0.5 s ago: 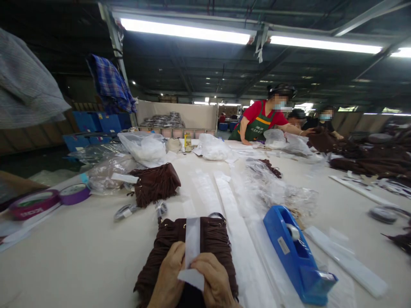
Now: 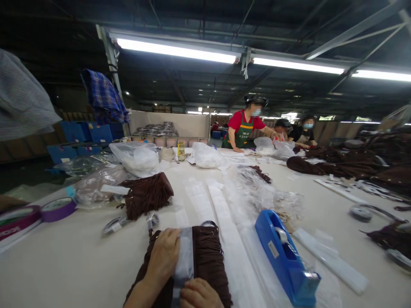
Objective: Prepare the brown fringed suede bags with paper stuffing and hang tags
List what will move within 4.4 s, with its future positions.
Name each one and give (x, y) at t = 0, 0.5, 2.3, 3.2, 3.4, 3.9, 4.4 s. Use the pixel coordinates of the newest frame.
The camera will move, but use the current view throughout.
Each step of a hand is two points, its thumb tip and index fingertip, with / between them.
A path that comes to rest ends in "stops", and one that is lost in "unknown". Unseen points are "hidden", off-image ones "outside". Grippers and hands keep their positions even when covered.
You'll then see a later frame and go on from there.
translucent white paper strip: (184, 261) (185, 271) (186, 268) (185, 284) (185, 282) (186, 291) (185, 298)
left hand: (176, 238)/(183, 234) (192, 235)/(196, 233) unknown
right hand: (183, 307)/(178, 306) (184, 302)/(176, 304) outside outside outside outside outside

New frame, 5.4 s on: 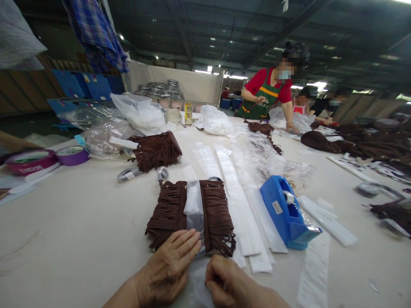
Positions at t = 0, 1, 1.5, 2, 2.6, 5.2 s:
translucent white paper strip: (196, 228) (196, 226) (197, 222) (198, 217) (197, 210) (197, 208)
left hand: (181, 266)/(204, 246) (198, 250)/(205, 243) (197, 252)/(204, 241) (195, 249)/(203, 240) (191, 231)/(189, 214) (197, 231)/(203, 217)
right hand: (216, 285)/(211, 287) (204, 287)/(200, 286) unknown

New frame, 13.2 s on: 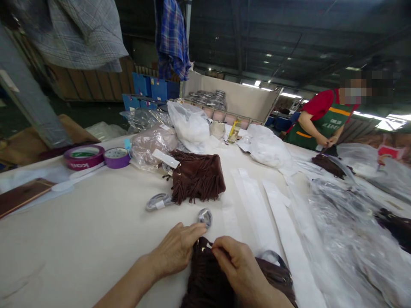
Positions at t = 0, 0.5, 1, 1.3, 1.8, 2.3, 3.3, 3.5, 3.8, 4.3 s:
brown fringed suede bag: (231, 284) (220, 269) (208, 265) (202, 264) (199, 263) (200, 265) (201, 269) (200, 270) (201, 270) (204, 272)
left hand: (188, 241)/(206, 234) (185, 234)/(190, 240) (186, 232)/(187, 239) (187, 232)/(186, 240) (179, 236)/(189, 236) (183, 244)/(186, 244) (185, 249)/(187, 249) (186, 247)/(190, 247) (186, 245)/(190, 249) (179, 248)/(184, 251)
right hand: (216, 249)/(212, 257) (206, 239)/(201, 248) (202, 235)/(199, 247) (198, 236)/(196, 246) (196, 237)/(195, 250) (197, 235)/(190, 240) (194, 240)/(195, 244) (193, 240)/(195, 243) (193, 240)/(196, 244) (198, 243)/(193, 243)

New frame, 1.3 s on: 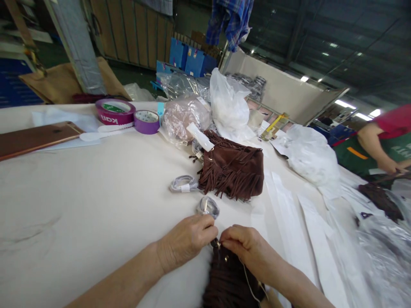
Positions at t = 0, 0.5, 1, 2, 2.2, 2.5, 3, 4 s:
brown fringed suede bag: (236, 289) (232, 287) (232, 288) (233, 296) (233, 297) (234, 297) (235, 299) (235, 302)
left hand: (214, 234)/(210, 241) (203, 234)/(215, 238) (206, 245)/(211, 247) (209, 253)/(211, 254) (211, 251)/(214, 252) (211, 249)/(215, 255) (202, 250)/(207, 255) (199, 250)/(200, 257)
right hand: (225, 243)/(222, 253) (224, 243)/(221, 259) (224, 241)/(214, 242) (222, 247)/(222, 251) (222, 248)/(222, 251) (222, 247)/(224, 253) (225, 251)/(217, 248) (211, 232)/(213, 253)

